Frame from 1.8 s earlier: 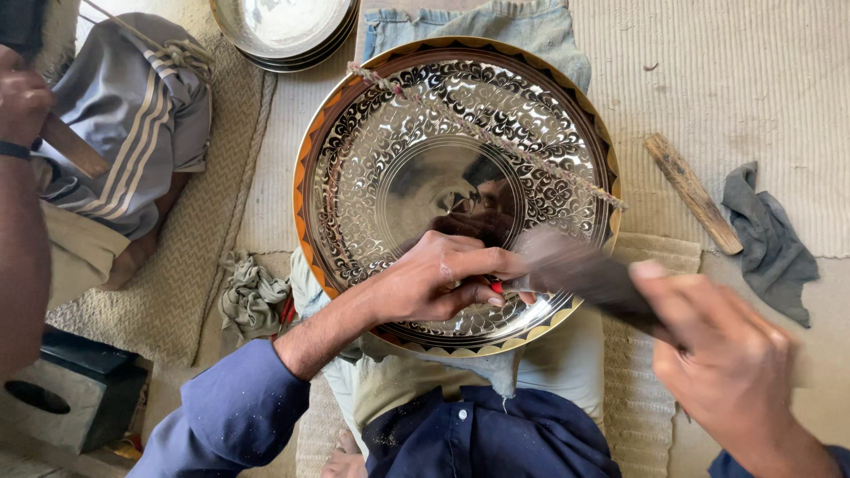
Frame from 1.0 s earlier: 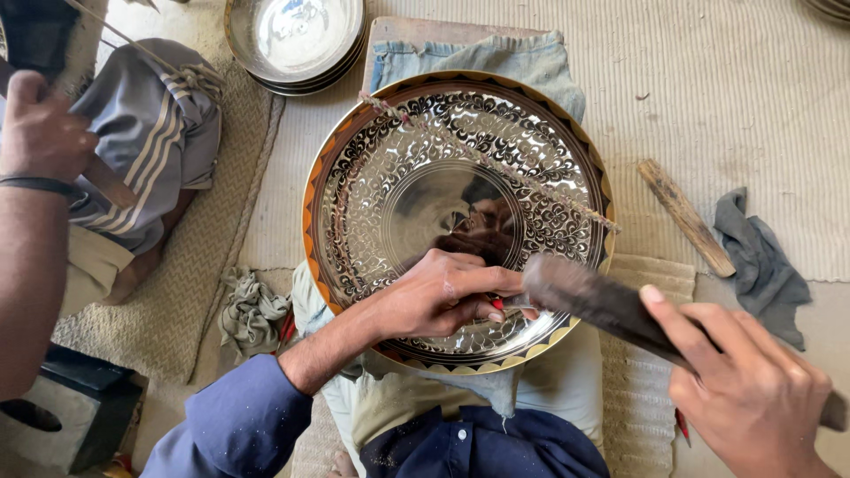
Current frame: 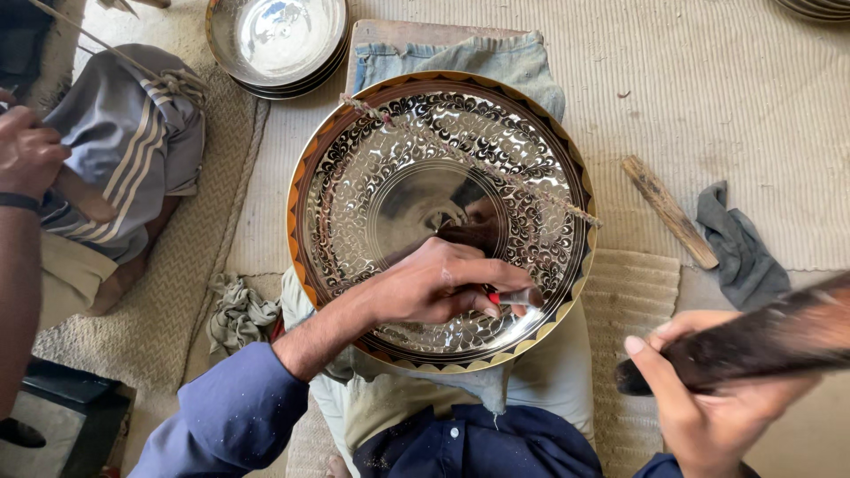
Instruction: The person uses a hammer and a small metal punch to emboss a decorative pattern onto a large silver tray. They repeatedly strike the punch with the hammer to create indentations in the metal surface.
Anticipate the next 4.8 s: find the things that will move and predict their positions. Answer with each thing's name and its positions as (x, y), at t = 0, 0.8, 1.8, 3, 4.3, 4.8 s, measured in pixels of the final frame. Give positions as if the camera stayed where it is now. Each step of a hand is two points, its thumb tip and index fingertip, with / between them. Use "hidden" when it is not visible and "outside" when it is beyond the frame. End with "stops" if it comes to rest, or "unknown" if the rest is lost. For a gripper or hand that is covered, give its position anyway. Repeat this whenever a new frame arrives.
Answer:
dark wooden hammer stick: (757, 345) (671, 308) (650, 316) (648, 299) (605, 259) (610, 269)
small metal punch with red band: (513, 297) (514, 302) (514, 300) (484, 258) (489, 260) (489, 267)
left hand: (496, 318)/(528, 278) (493, 317)/(528, 289) (492, 313)/(533, 286) (483, 277)/(486, 237) (484, 285)/(493, 245) (486, 287)/(495, 247)
right hand: (634, 331)/(708, 313) (638, 353)/(697, 282) (672, 349)/(692, 291) (589, 335)/(628, 314) (637, 301)/(607, 227) (640, 301)/(637, 223)

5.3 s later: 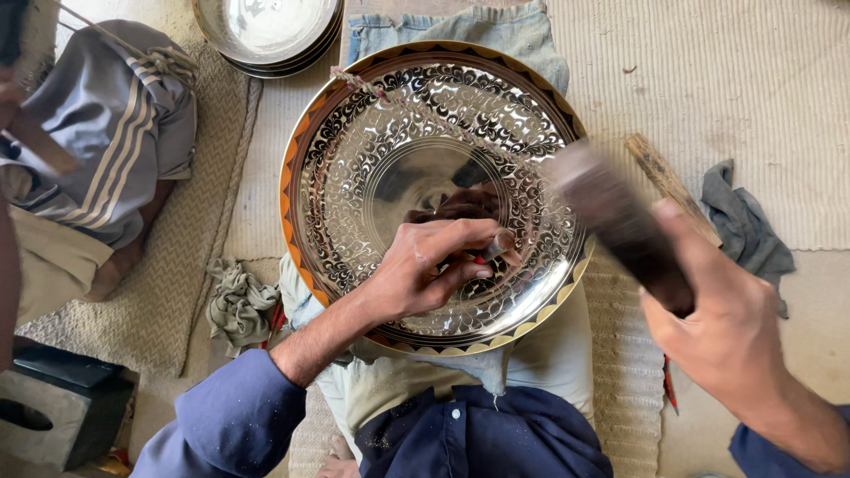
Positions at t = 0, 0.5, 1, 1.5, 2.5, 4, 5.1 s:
dark wooden hammer stick: (635, 239) (631, 244) (740, 156) (641, 238) (635, 230) (693, 169) (601, 205)
left hand: (488, 273)/(500, 232) (494, 258)/(484, 219) (491, 259)/(492, 221) (492, 261)/(490, 229) (491, 261)/(487, 238) (489, 264)/(477, 223) (484, 269)/(480, 235)
right hand: (657, 294)/(637, 217) (670, 267)/(634, 199) (663, 232)/(693, 159) (655, 245)/(607, 184) (659, 240)/(609, 181) (673, 219)/(735, 152) (630, 251)/(611, 170)

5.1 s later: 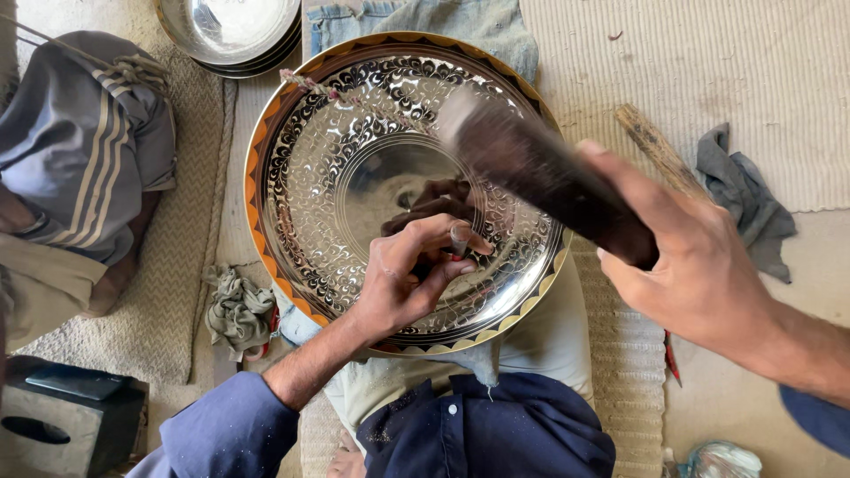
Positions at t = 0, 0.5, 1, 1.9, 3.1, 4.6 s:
dark wooden hammer stick: (574, 193) (610, 230) (589, 204) (681, 135) (591, 223) (590, 230)
right hand: (611, 238)/(577, 157) (626, 231)/(571, 177) (628, 232)/(603, 153) (624, 224)/(660, 133) (619, 236)/(580, 172) (625, 244)/(582, 183)

